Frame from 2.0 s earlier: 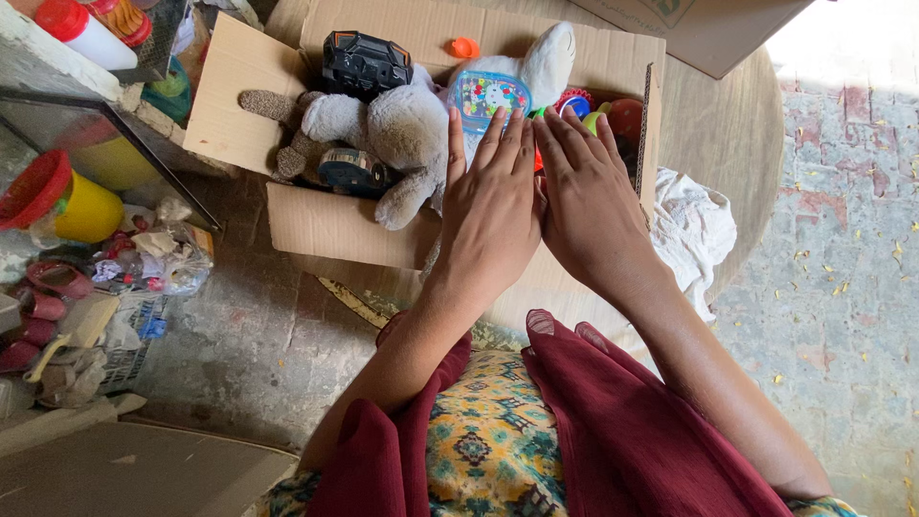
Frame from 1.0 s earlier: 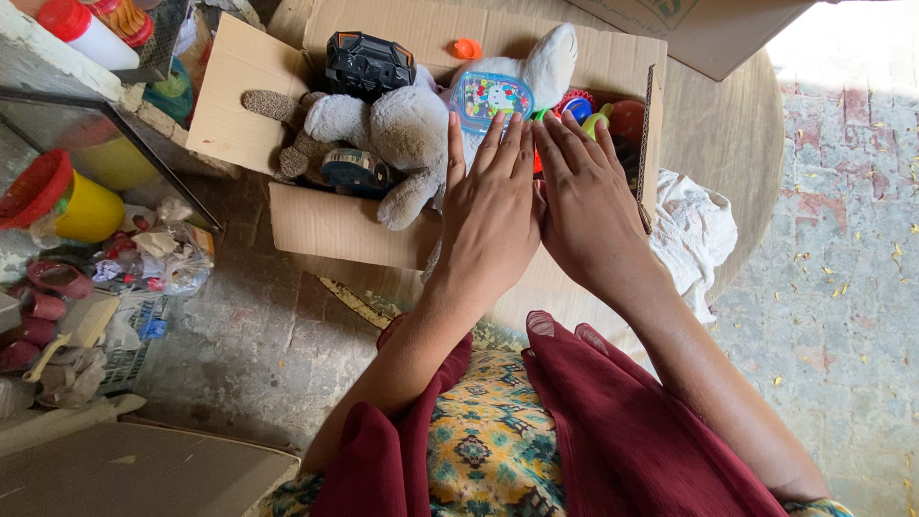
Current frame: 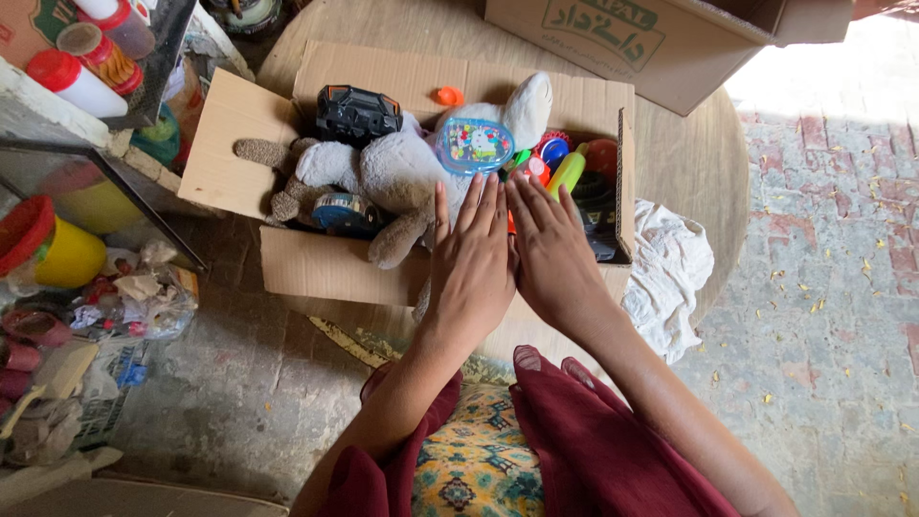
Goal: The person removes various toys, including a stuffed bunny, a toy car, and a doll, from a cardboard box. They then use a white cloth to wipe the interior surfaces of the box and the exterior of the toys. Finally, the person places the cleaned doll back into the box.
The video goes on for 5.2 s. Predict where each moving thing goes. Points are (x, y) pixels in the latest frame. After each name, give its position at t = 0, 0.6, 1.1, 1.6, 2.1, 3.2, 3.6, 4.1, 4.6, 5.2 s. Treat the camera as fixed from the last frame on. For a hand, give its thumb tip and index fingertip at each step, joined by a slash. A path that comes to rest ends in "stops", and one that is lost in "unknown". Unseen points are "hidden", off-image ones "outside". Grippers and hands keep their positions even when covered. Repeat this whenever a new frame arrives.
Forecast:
open cardboard toy box: (448, 187) (448, 187) (448, 187) (448, 187) (448, 187) (458, 199) (441, 205) (415, 210) (400, 205) (411, 202)
left hand: (505, 244)/(495, 183) (513, 301)/(501, 241) (500, 322)/(502, 262) (499, 321)/(506, 258) (437, 262)/(367, 220) (445, 270)/(365, 238) (392, 234)/(330, 194) (334, 167)/(298, 128) (366, 277)/(316, 248) (473, 353)/(493, 298)
right hand: (511, 241)/(512, 179) (511, 302)/(518, 241) (521, 318)/(515, 257) (507, 309)/(521, 248) (591, 244)/(624, 201) (637, 280)/(637, 281) (570, 336)/(566, 338) (415, 370)/(413, 384) (449, 343)/(447, 346) (496, 285)/(565, 241)

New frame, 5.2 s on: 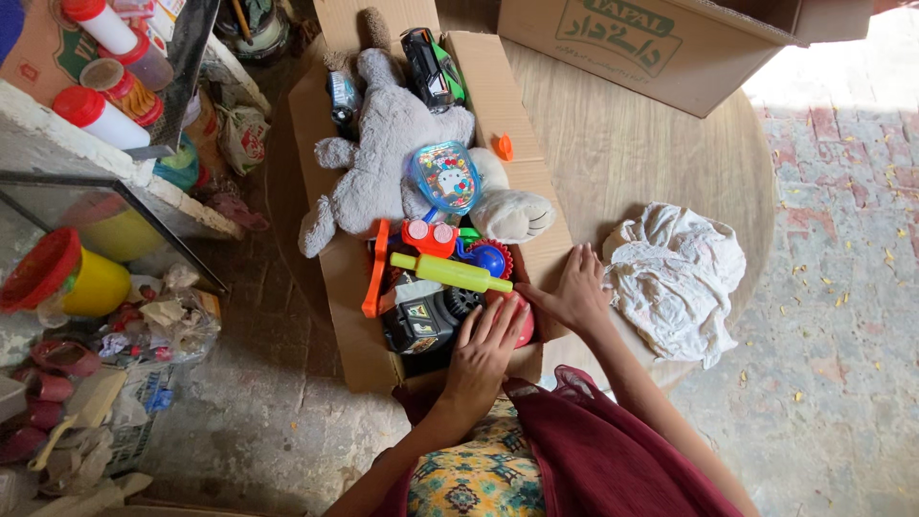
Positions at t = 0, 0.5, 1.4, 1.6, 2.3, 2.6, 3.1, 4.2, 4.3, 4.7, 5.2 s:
open cardboard toy box: (431, 213) (416, 214) (400, 210) (411, 207) stops
blue Hello Kitty toy: (447, 177) (447, 177) (447, 177) (447, 177) (447, 177) (447, 177) (454, 165) (647, 202) (629, 233) (579, 258) (563, 264)
yellow-green toy rolling pin: (452, 273) (452, 273) (452, 273) (452, 273) (382, 245) (458, 200) (509, 194) (666, 212) (650, 238) (601, 265) (555, 236)
small red toy with pink dials: (429, 237) (429, 237) (429, 237) (429, 237) (429, 237) (414, 229) (457, 243) (617, 290) (615, 312) hidden hidden
left hand: (504, 358)/(522, 303) (488, 357)/(520, 311) (472, 299)/(419, 257) (434, 295)/(367, 271) (433, 294)/(385, 267) (450, 247)/(386, 212) (462, 178)/(400, 156) (620, 234)/(584, 213) (609, 267)/(580, 241) (556, 276)/(534, 247) (609, 265)/(601, 231)
right hand: (520, 290)/(585, 243) (508, 280)/(504, 243) (466, 255)/(459, 184) (456, 272)/(442, 204) (420, 258)/(382, 211) (472, 225)/(467, 187) (505, 240)/(500, 197) (627, 221)/(629, 212) (615, 247)/(616, 244) (578, 276)/(581, 261) (559, 273)/(556, 268)

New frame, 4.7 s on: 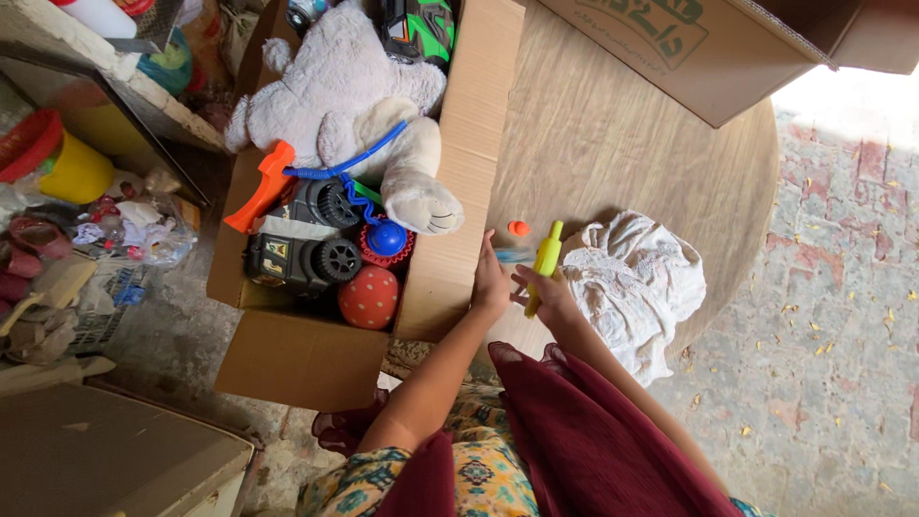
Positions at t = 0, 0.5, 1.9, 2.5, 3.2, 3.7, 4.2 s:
green and black toy car: (418, 29) (418, 29) (418, 29) (419, 2) (602, 55) (525, 189) (536, 182)
blue Hello Kitty toy: (513, 256) (461, 271) stops
yellow-green toy rolling pin: (544, 266) (511, 224) (499, 270) stops
blue plastic toy stethoscope: (352, 161) (352, 161) (402, 145) (384, 163) (394, 149) (441, 196) (486, 216)
left hand: (502, 266)/(488, 230) (539, 271)/(539, 234) (384, 173)/(384, 166) (392, 190)/(408, 190) (403, 174)/(417, 172) (448, 220)/(457, 222) (505, 223)/(509, 210)
right hand: (522, 271)/(532, 256) (508, 263)/(509, 256) (419, 128)/(420, 97) (394, 39)/outside (598, 95)/(635, 50) (531, 232)/(528, 217) (527, 218)/(512, 224)

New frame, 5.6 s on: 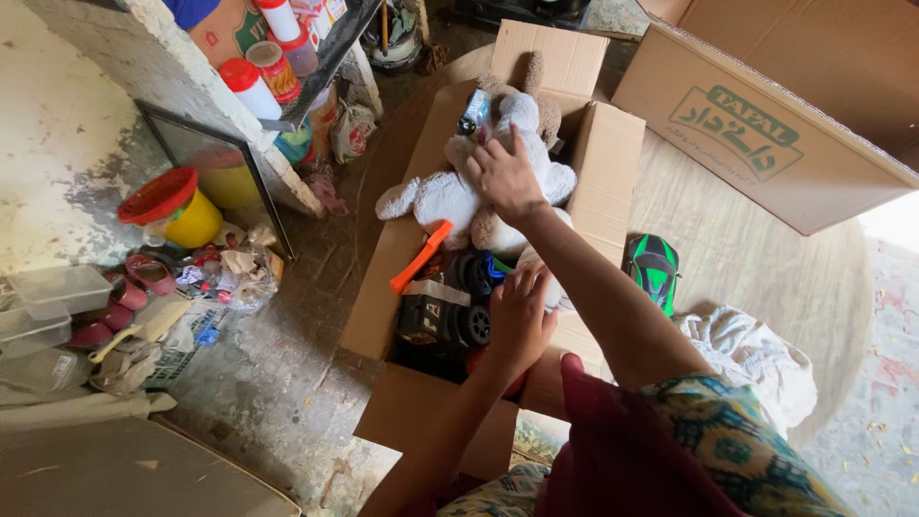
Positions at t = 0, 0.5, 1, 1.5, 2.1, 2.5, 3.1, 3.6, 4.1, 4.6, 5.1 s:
grey stuffed bunny: (495, 172) (694, 146) (625, 270) (631, 252) stops
clear toy car with colorful gears: (475, 112) (475, 112) (475, 112) (475, 112) (475, 112) (461, 157) (711, 278) (681, 314) (681, 301) stops
orange plastic toy tool: (422, 256) (422, 256) (422, 256) (422, 256) (422, 256) (422, 256) (422, 256) (422, 256) (422, 256) (399, 242) (657, 197)
left hand: (557, 312)/(553, 263) (549, 308)/(551, 264) (561, 312)/(558, 266) (547, 303)/(537, 265) (502, 309)/(495, 277) (516, 324)/(510, 291) (583, 317)/(575, 272) (611, 345)/(605, 300) (594, 340)/(583, 304) (538, 357)/(529, 322) (536, 360)/(530, 341)
right hand: (494, 187)/(470, 157) (706, 207)/(778, 151) (621, 285)/(647, 275) (526, 223)/(537, 196) (475, 137)/(450, 95) (487, 145)/(481, 138) (724, 315)/(709, 323) (682, 324)/(675, 326) (653, 280)/(658, 270) (431, 269)/(411, 239) (662, 250)/(668, 238)

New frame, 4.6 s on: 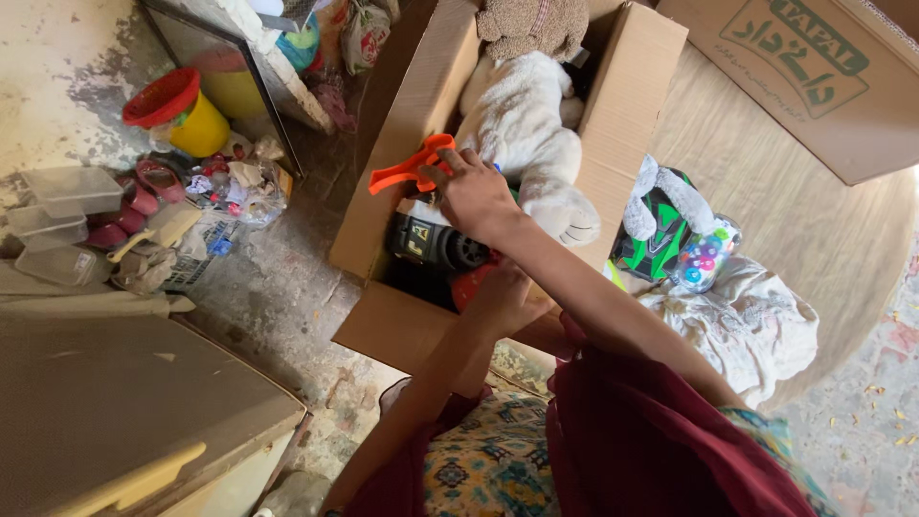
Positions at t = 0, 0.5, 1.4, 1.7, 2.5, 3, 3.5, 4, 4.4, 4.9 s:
orange plastic toy tool: (415, 167) (707, 133) (643, 212) (626, 232) stops
black toy jeep: (438, 233) (438, 233) (438, 233) (428, 226) (454, 204) (456, 201) (492, 158) (691, 249) (629, 321) (627, 309)
left hand: (551, 300)/(545, 264) (548, 303)/(544, 283) (568, 293)/(557, 273) (565, 324)/(556, 262) (558, 320)/(558, 286) (567, 320)/(558, 269) (561, 321)/(560, 269) (557, 337)/(554, 252) (548, 327)/(554, 253) (525, 253)/(493, 220)
right hand: (446, 199)/(427, 165) (701, 196)/(710, 184) (604, 184)/(610, 166) (439, 272)/(424, 190) (445, 267)/(425, 191) (439, 257)/(445, 178) (502, 197)/(544, 118) (682, 277)/(741, 247) (617, 346)/(654, 308) (625, 344)/(655, 284)

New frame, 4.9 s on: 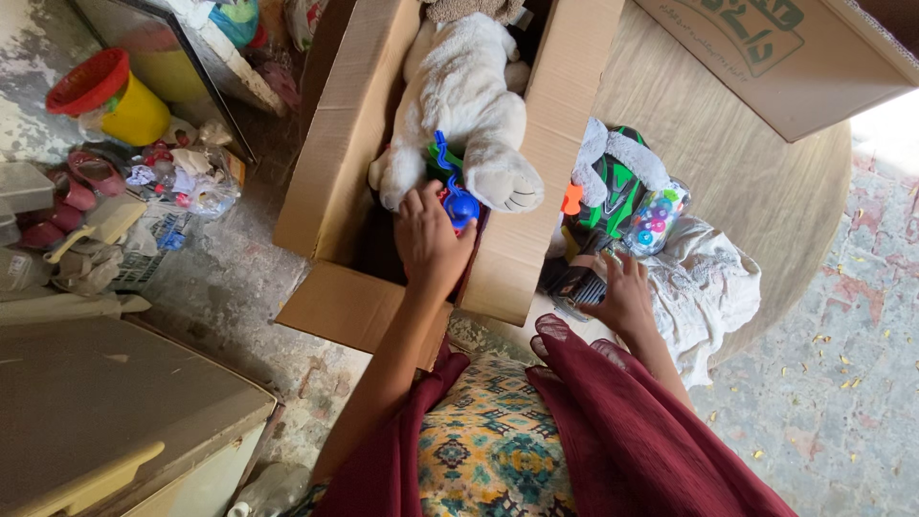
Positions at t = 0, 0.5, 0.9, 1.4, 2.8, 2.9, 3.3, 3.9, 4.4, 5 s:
cream stuffed animal: (459, 98) (459, 98) (459, 98) (459, 98) (459, 98) (459, 98) (433, 92) (420, 81) (562, 66) (722, 151)
blue and red toy rattle: (459, 208) (475, 189) (572, 238) (625, 257) (577, 216) stops
rag doll with red polka-dot feet: (432, 252) (432, 252) (432, 252) (432, 252) (436, 220) (435, 223) (423, 222) (411, 200) (440, 165) (440, 165)
left hand: (473, 223)/(438, 191) (481, 204)/(459, 176) (562, 258)/(569, 216) (508, 233)/(505, 202) (449, 238)/(428, 214) (454, 249)/(434, 218) (459, 252)/(440, 226) (458, 241)/(431, 226) (497, 251)/(471, 208) (527, 319)/(517, 241)
right hand: (580, 309)/(606, 248) (502, 228)/(514, 179) (580, 223)/(571, 193) (657, 234)/(605, 215) (489, 198)/(486, 185) (485, 181)/(492, 155) (437, 117)/(482, 58) (426, 93)/(470, 40) (574, 150)/(640, 78) (749, 177)/(789, 152)

